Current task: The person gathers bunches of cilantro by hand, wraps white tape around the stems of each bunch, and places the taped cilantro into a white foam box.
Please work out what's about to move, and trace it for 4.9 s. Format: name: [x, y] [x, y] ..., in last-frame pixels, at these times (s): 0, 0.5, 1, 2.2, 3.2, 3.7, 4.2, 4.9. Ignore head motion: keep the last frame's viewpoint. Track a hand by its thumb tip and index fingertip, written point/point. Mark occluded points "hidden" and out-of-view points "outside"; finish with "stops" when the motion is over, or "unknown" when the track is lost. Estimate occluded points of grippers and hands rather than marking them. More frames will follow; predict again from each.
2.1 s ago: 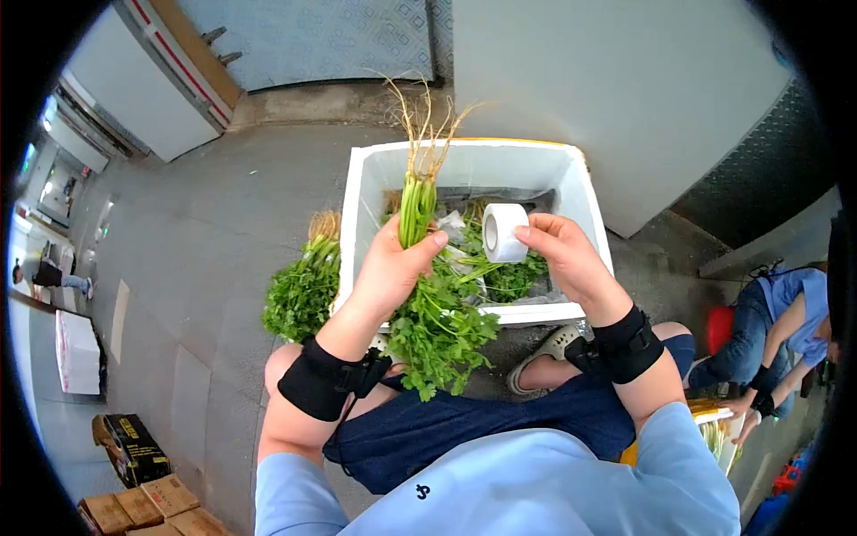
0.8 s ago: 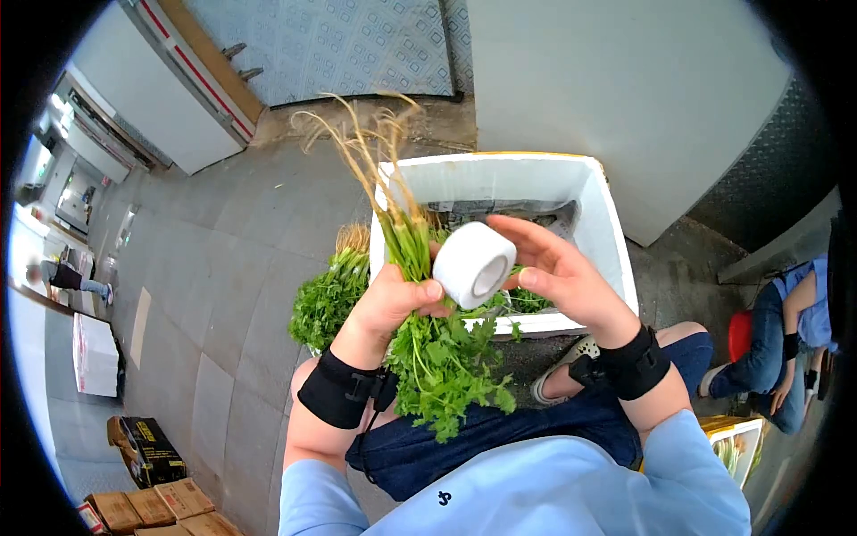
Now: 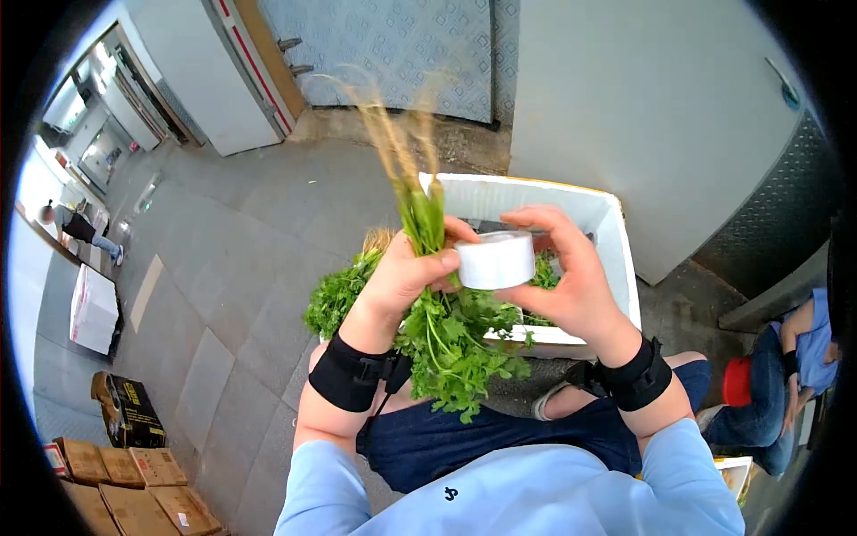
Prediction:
cilantro bunch with roots: [431, 275] [441, 262] [445, 359] [521, 299] [525, 296] [532, 292] [526, 291] [522, 296]
white tape roll: [495, 260] [503, 233] [502, 303] [556, 272] [561, 270] [569, 279] [566, 270] [564, 278]
left hand: [463, 254]/[472, 238] [473, 254]/[467, 221] [463, 329]/[447, 293] [543, 285]/[535, 269] [547, 285]/[540, 270] [561, 291]/[543, 274] [553, 287]/[538, 272] [550, 291]/[538, 280]
right hand: [510, 282]/[511, 228] [531, 245]/[525, 203] [536, 328]/[517, 274] [567, 286]/[554, 259] [578, 285]/[554, 251] [574, 297]/[560, 268] [580, 285]/[565, 251] [577, 290]/[561, 261]

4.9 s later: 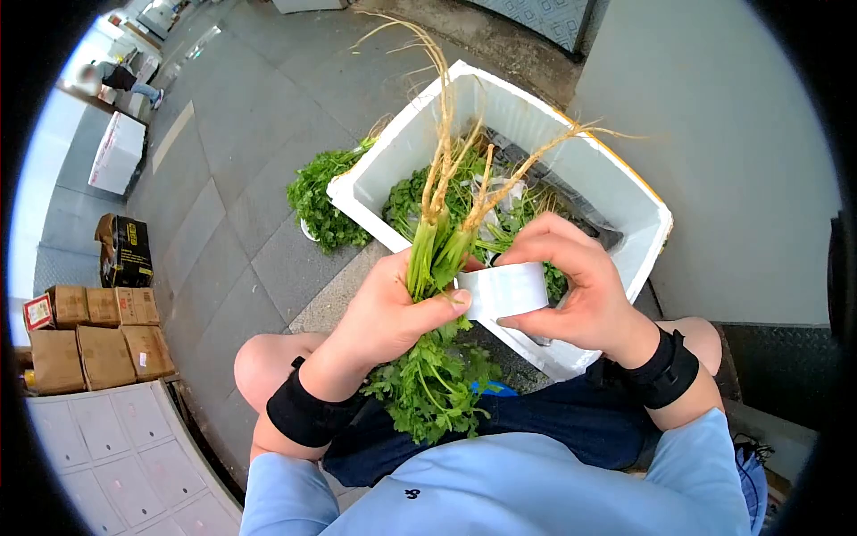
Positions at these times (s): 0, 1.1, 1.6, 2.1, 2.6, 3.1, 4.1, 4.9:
cilantro bunch with roots: [428, 284] [431, 280] [422, 279] [415, 295] [429, 293] [440, 298] stops
white tape roll: [502, 289] [498, 286] [495, 294] [490, 290] [500, 293] [509, 303] [500, 307] [497, 301]
left hand: [467, 299]/[472, 268] [464, 290]/[469, 262] [457, 295]/[463, 269] [444, 298]/[461, 280] [465, 306]/[470, 272] [475, 318]/[479, 276] [467, 306]/[477, 293] [478, 316]/[475, 274]
right hand: [509, 319]/[504, 266] [503, 317]/[495, 260] [513, 312]/[503, 264] [506, 326]/[507, 259] [508, 323]/[509, 267] [502, 327]/[500, 282] [515, 337]/[512, 288] [505, 323]/[504, 280]

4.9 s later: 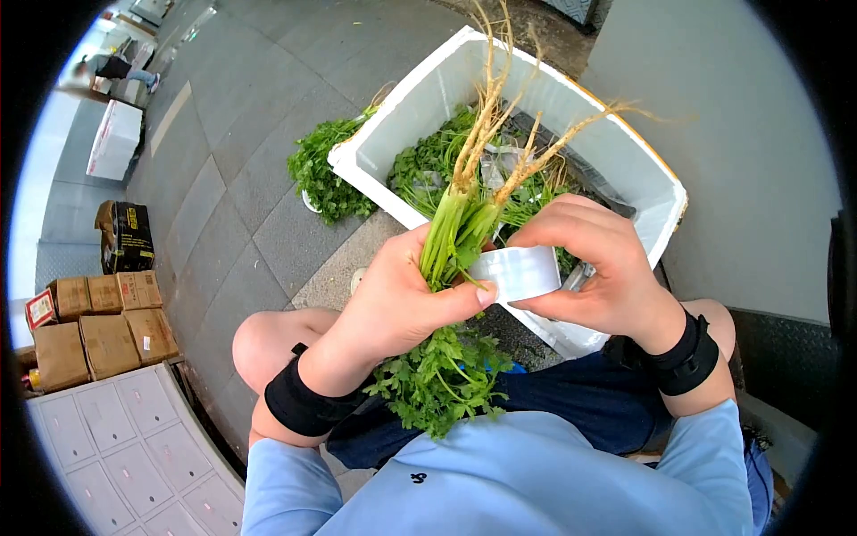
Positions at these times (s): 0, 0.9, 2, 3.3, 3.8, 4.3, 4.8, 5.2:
cilantro bunch with roots: [445, 271] [426, 270] [417, 272] [416, 270] [418, 272] [414, 249] [437, 265] [427, 266]
white tape roll: [516, 273] [515, 261] [513, 255] [515, 252] [525, 248] [509, 247] [521, 275] [509, 272]
left hand: [495, 290]/[490, 242] [464, 278]/[484, 253] [463, 265]/[483, 246] [460, 258]/[468, 238] [436, 281]/[436, 243] [456, 237]/[458, 217] [490, 285]/[496, 238] [466, 297]/[485, 252]
right hand: [524, 299]/[524, 249] [527, 302]/[523, 222] [522, 284]/[524, 203] [535, 283]/[521, 204] [548, 241]/[530, 209] [515, 282]/[520, 224] [518, 310]/[523, 248] [531, 310]/[527, 229]

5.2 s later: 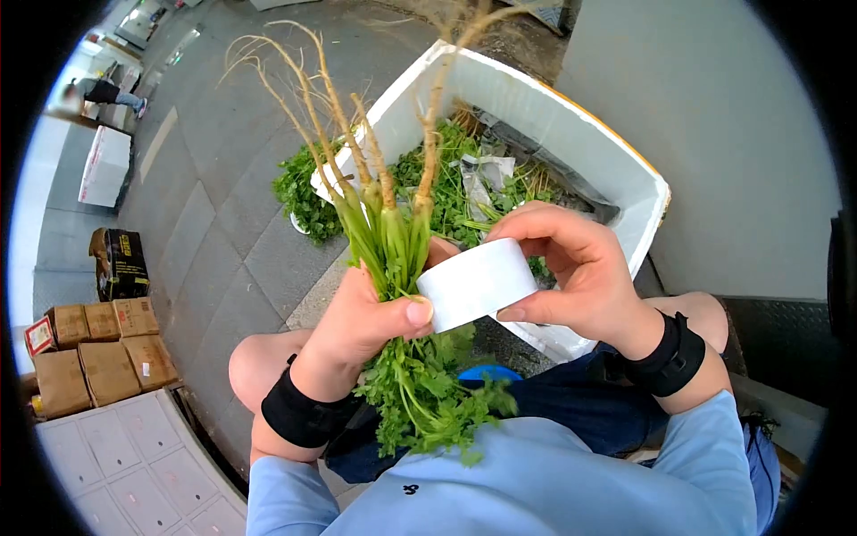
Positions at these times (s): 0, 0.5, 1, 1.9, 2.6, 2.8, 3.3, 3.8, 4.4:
cilantro bunch with roots: [398, 284] [408, 291] [415, 294] [414, 285] [407, 296] [425, 297] [419, 296] stops
white tape roll: [478, 284] [488, 291] [490, 298] [484, 295] [480, 304] [495, 316] [490, 312] stops
left hand: [431, 312]/[457, 266] [452, 320]/[465, 264] [464, 318]/[462, 273] [467, 311]/[464, 262] [448, 328]/[457, 289] [471, 336]/[472, 294] [450, 321]/[459, 297] [448, 317]/[460, 294] [437, 309]/[455, 290]
right hand: [504, 320]/[493, 241] [507, 328]/[497, 260] [493, 334]/[486, 268] [509, 311]/[506, 260] [519, 296]/[492, 275] [519, 308]/[500, 295] [529, 296]/[499, 296] [519, 310]/[498, 298] [521, 317]/[495, 297]

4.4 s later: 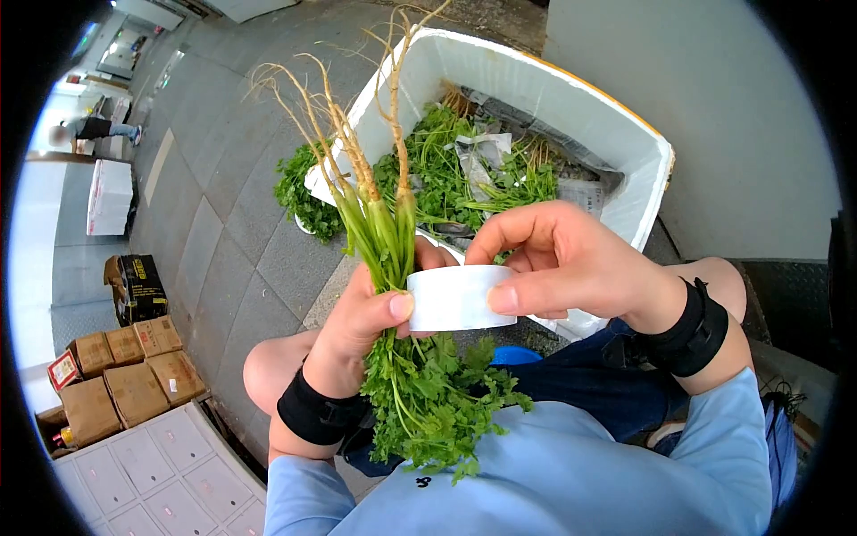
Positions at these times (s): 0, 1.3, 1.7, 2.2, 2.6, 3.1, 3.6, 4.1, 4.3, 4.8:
cilantro bunch with roots: [392, 284] [390, 273] [397, 273] [397, 275] [396, 276] [392, 276] [405, 280] [407, 276] [408, 275] [422, 265]
white tape roll: [462, 297] [471, 278] [472, 272] [474, 277] [472, 282] [475, 276] [479, 267] [480, 275] [480, 272] [493, 262]
left hand: [406, 302]/[438, 278] [436, 282]/[427, 240] [440, 280]/[435, 240] [444, 285]/[439, 245] [442, 288]/[440, 248] [432, 288]/[429, 266] [445, 295]/[439, 253] [446, 291]/[442, 249] [449, 289]/[444, 252] [446, 277]/[438, 255]
right hand: [494, 303]/[472, 283] [495, 295]/[480, 256] [490, 304]/[478, 259] [492, 301]/[478, 262] [491, 299]/[474, 266] [493, 295]/[485, 261] [492, 289]/[485, 256] [486, 284]/[477, 261] [490, 285]/[482, 263] [490, 273]/[487, 241]

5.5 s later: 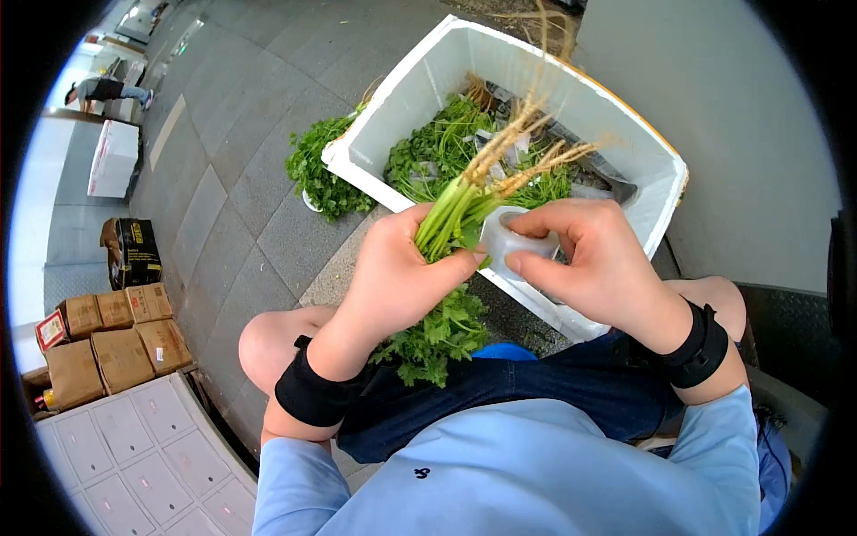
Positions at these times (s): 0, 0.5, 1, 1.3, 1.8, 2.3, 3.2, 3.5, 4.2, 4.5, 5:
cilantro bunch with roots: [442, 241] [411, 228] [435, 240] [451, 241] [468, 240] [467, 257] [476, 243] [452, 234] [499, 248] [491, 250] [480, 268]
white tape roll: [518, 241] [507, 220] [508, 170] [510, 172] [490, 182] [496, 171] [530, 210] [547, 210] [575, 217] [563, 215] [572, 246]
left hand: [469, 253]/[471, 230] [446, 222]/[440, 215] [448, 203]/[455, 211] [451, 205]/[475, 199] [482, 224]/[497, 213] [479, 249]/[504, 234] [475, 227]/[501, 214] [447, 205]/[476, 209] [499, 238]/[524, 227] [497, 240]/[522, 238] [508, 265]/[519, 286]
right hand: [521, 261]/[515, 225] [525, 247]/[523, 216] [564, 179]/[533, 172] [559, 179]/[534, 177] [524, 215]/[515, 204] [525, 210]/[525, 190] [534, 194]/[531, 145] [530, 192]/[525, 175] [531, 191]/[544, 183] [521, 189]/[524, 174] [527, 233]/[489, 197]

